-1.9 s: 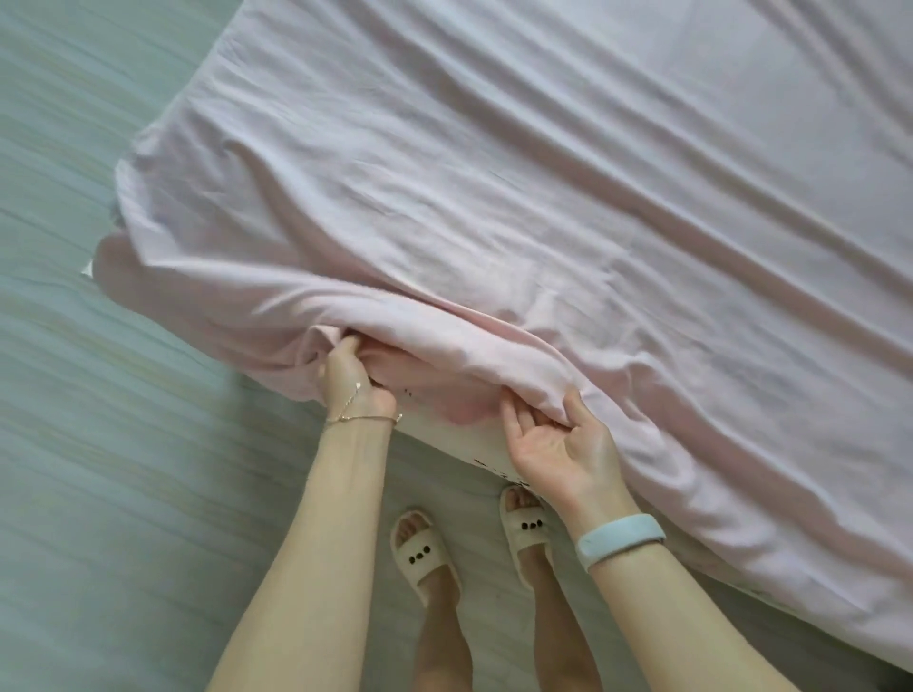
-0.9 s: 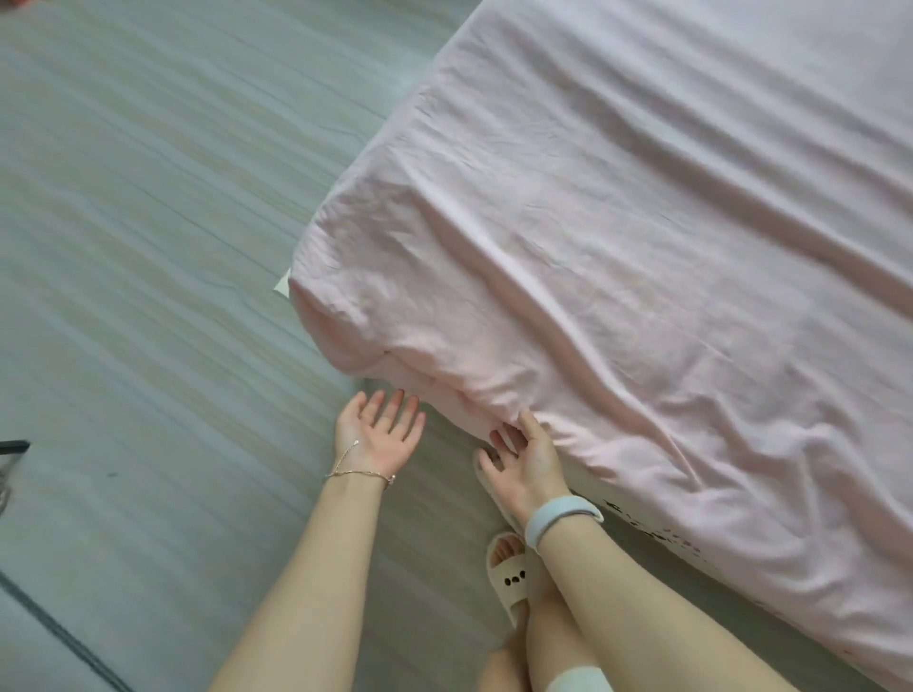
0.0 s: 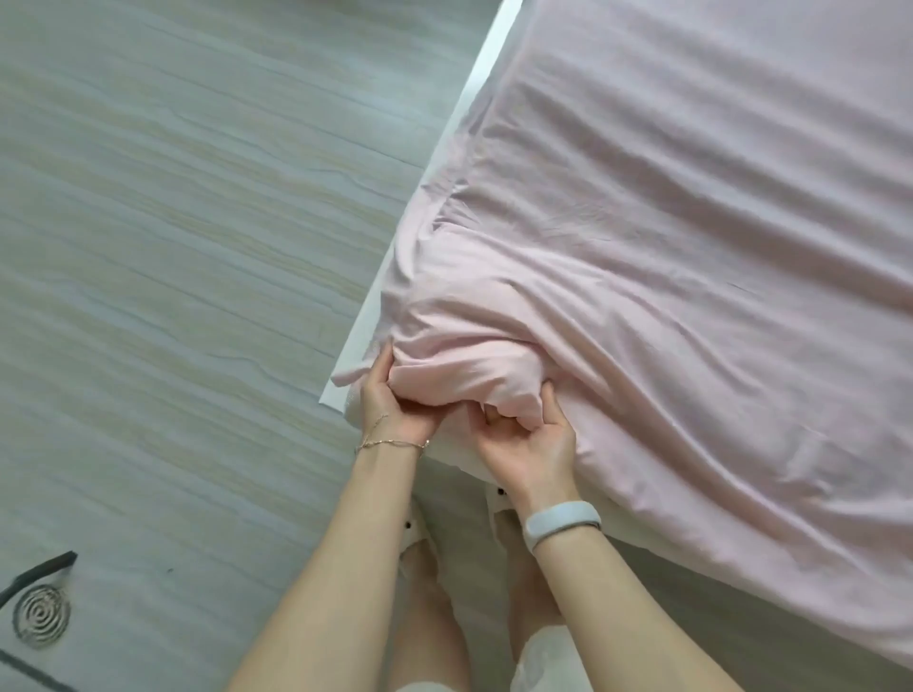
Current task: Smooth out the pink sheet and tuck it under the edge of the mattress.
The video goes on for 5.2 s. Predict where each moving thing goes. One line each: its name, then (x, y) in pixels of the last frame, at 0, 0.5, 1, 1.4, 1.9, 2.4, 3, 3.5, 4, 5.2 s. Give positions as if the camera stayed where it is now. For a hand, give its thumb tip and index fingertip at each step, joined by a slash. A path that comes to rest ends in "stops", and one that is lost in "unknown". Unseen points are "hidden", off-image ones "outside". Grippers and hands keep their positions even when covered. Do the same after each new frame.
pink bed sheet: (671, 285) (683, 302) (611, 299) (633, 303) (643, 326) (595, 308) (594, 282) (583, 279) (570, 258) (619, 192)
left hand: (400, 331)/(437, 331) (423, 364)/(425, 359) (408, 365)/(427, 351) (342, 393)/(348, 384) (412, 383)/(372, 344) (418, 369)/(419, 366) (360, 360)/(388, 371) (341, 386)/(335, 393) (340, 364)/(333, 358) (373, 150)/(390, 153)
right hand: (534, 371)/(498, 361) (509, 423)/(491, 408) (521, 422)/(491, 394) (488, 469)/(477, 473) (504, 455)/(496, 452) (491, 380)/(477, 398) (414, 389)/(410, 346) (409, 405)/(408, 369) (404, 314)/(408, 268) (374, 270)/(409, 266)

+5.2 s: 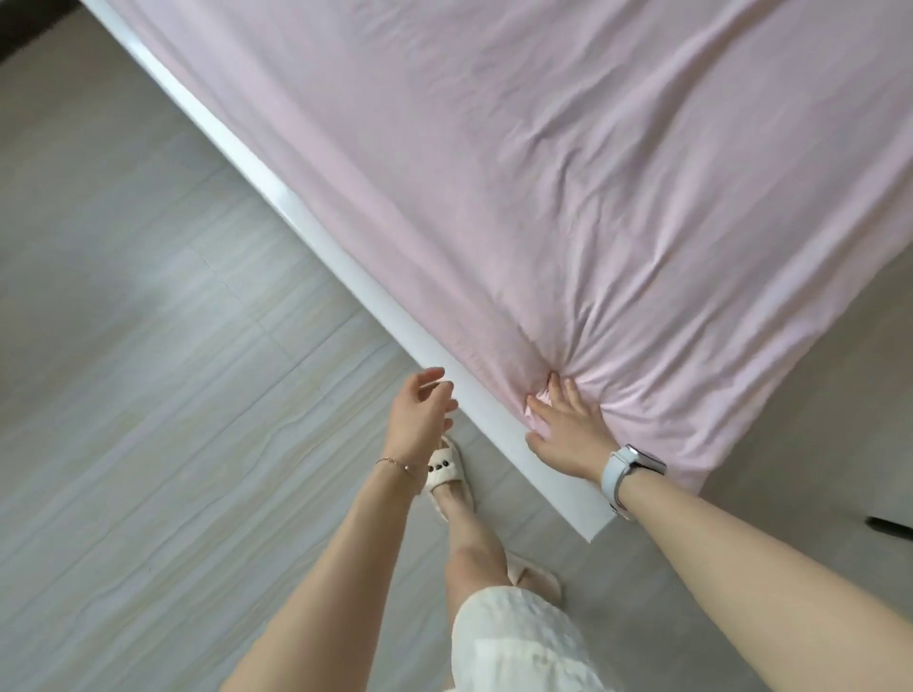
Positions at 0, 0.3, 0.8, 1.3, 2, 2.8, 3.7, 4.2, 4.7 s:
pink bed sheet: (585, 185) (562, 153) (537, 150) (503, 116) (431, 76) outside outside outside outside
left hand: (446, 377)/(448, 363) (431, 297)/(417, 295) (433, 235)/(427, 251) (429, 161)/(453, 181) (297, 123)/(298, 126) outside/(225, 10) outside outside outside
right hand: (529, 428)/(524, 394) (523, 402)/(526, 387) (490, 312)/(474, 318) (541, 312)/(517, 303) (386, 195)/(374, 202) (343, 126)/(331, 128) outside outside outside

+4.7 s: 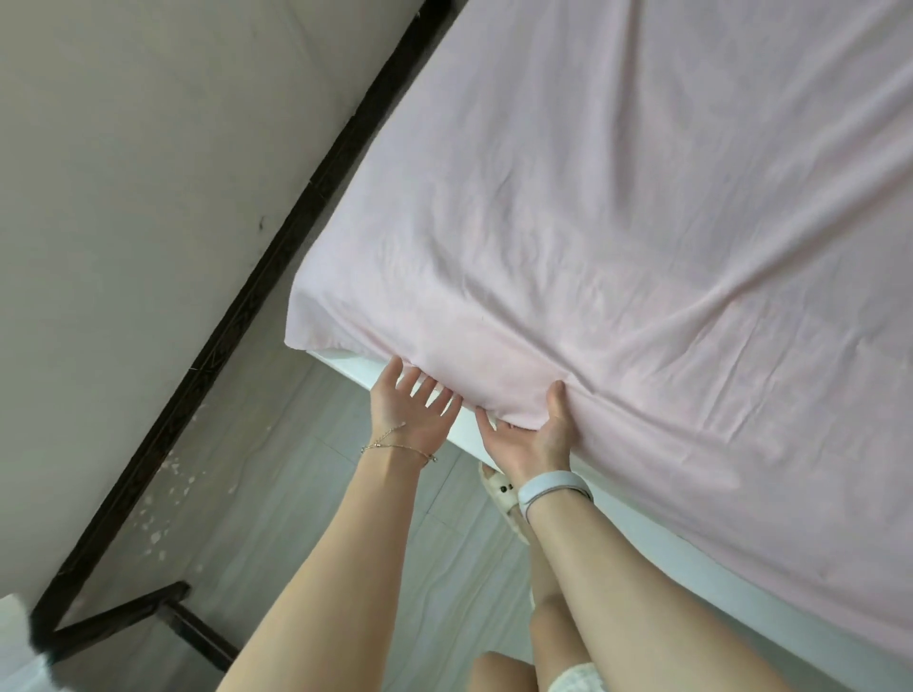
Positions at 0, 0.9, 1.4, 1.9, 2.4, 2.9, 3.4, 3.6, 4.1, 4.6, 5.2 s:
pink bed sheet: (642, 257) (560, 196) (506, 173) (503, 103) (627, 54) (591, 115) (622, 129) (656, 111) (724, 72) (569, 220) (548, 235)
left hand: (412, 351)/(436, 355) (337, 262)/(358, 281) (297, 209)/(324, 212) (256, 204)/(261, 183) (388, 116)/(418, 132) (306, 112)/(375, 173) (375, 99)/(396, 110) (361, 63)/(389, 71) outside (318, 272)/(319, 270) (326, 285)/(332, 282)
right hand: (544, 366)/(512, 368) (471, 298)/(467, 295) (403, 265)/(382, 305) (394, 193)/(385, 179) (457, 111)/(462, 91) (396, 223)/(381, 230) (363, 206)/(355, 195) (449, 242)/(461, 247) (550, 307)/(536, 307) (432, 407)/(432, 396) (510, 411)/(523, 386)

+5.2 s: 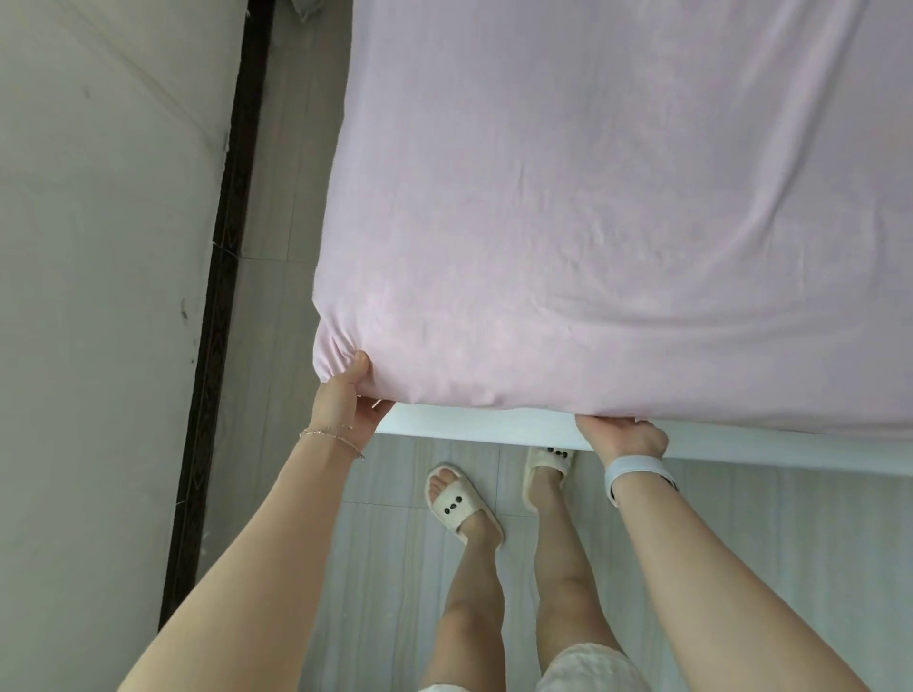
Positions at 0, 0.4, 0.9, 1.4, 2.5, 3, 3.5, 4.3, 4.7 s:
pink bed sheet: (621, 214) (615, 164) (520, 129) (485, 72) outside outside outside outside outside
left hand: (375, 355)/(380, 349) (365, 333)/(316, 316) (348, 341)/(347, 357) (193, 249)/(215, 245) outside outside outside outside outside
right hand: (621, 396)/(626, 367) (503, 391)/(484, 390) (378, 347)/(383, 289) (298, 275)/(300, 259) (424, 12)/(425, 26) outside outside outside outside

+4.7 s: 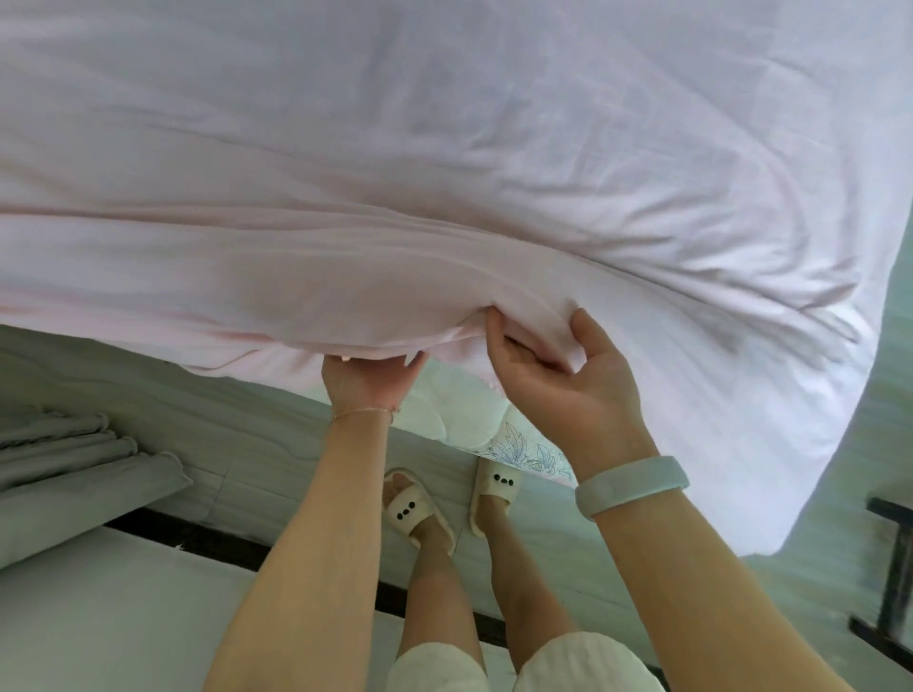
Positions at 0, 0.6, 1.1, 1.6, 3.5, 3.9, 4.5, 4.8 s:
pink bed sheet: (471, 200) (537, 266) (595, 275) (566, 267) (95, 65) (109, 103) outside outside
left hand: (355, 317)/(379, 297) (416, 393)/(398, 415) (507, 390)/(537, 385) (497, 418)/(480, 434) outside unknown
right hand: (560, 290)/(510, 291) (658, 432)/(587, 432) (803, 484)/(738, 470) (761, 499)/(711, 493) (224, 328)/(243, 356) (186, 320)/(190, 316) (78, 299)/(74, 276) outside

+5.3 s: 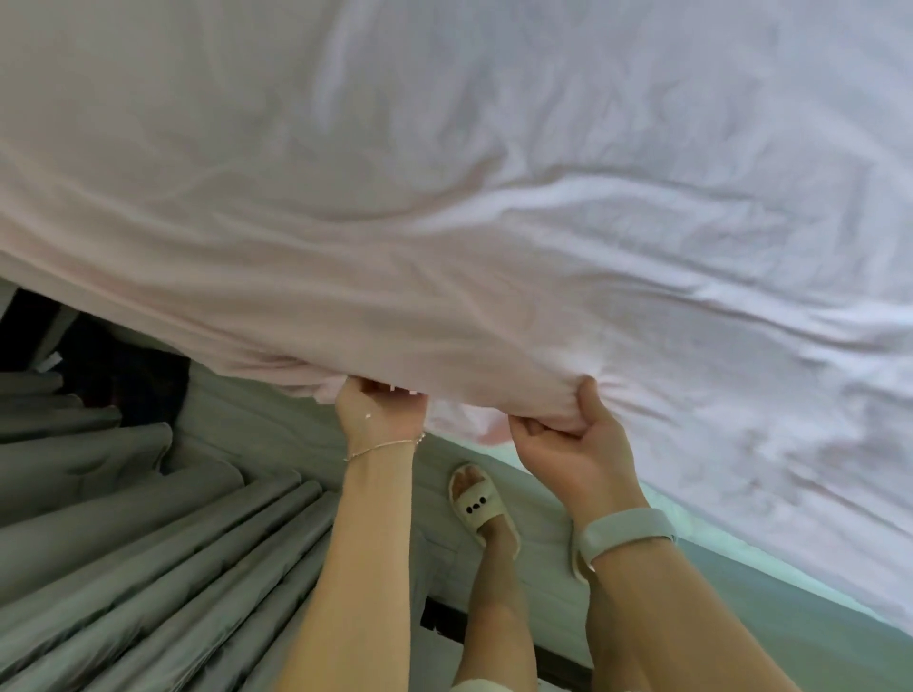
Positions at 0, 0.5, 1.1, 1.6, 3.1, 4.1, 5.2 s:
pink bed sheet: (514, 214) (478, 214) (409, 205) (410, 189) (445, 194) (146, 70) outside
left hand: (375, 362)/(382, 350) (357, 378)/(356, 381) (170, 292)/(230, 252) (357, 354)/(374, 357) (271, 318)/(267, 323) outside/(25, 121) outside
right hand: (570, 365)/(535, 363) (572, 373)/(543, 364) (461, 341)/(433, 343) (475, 315)/(449, 314) (398, 438)/(394, 437) (114, 182)/(130, 224) outside

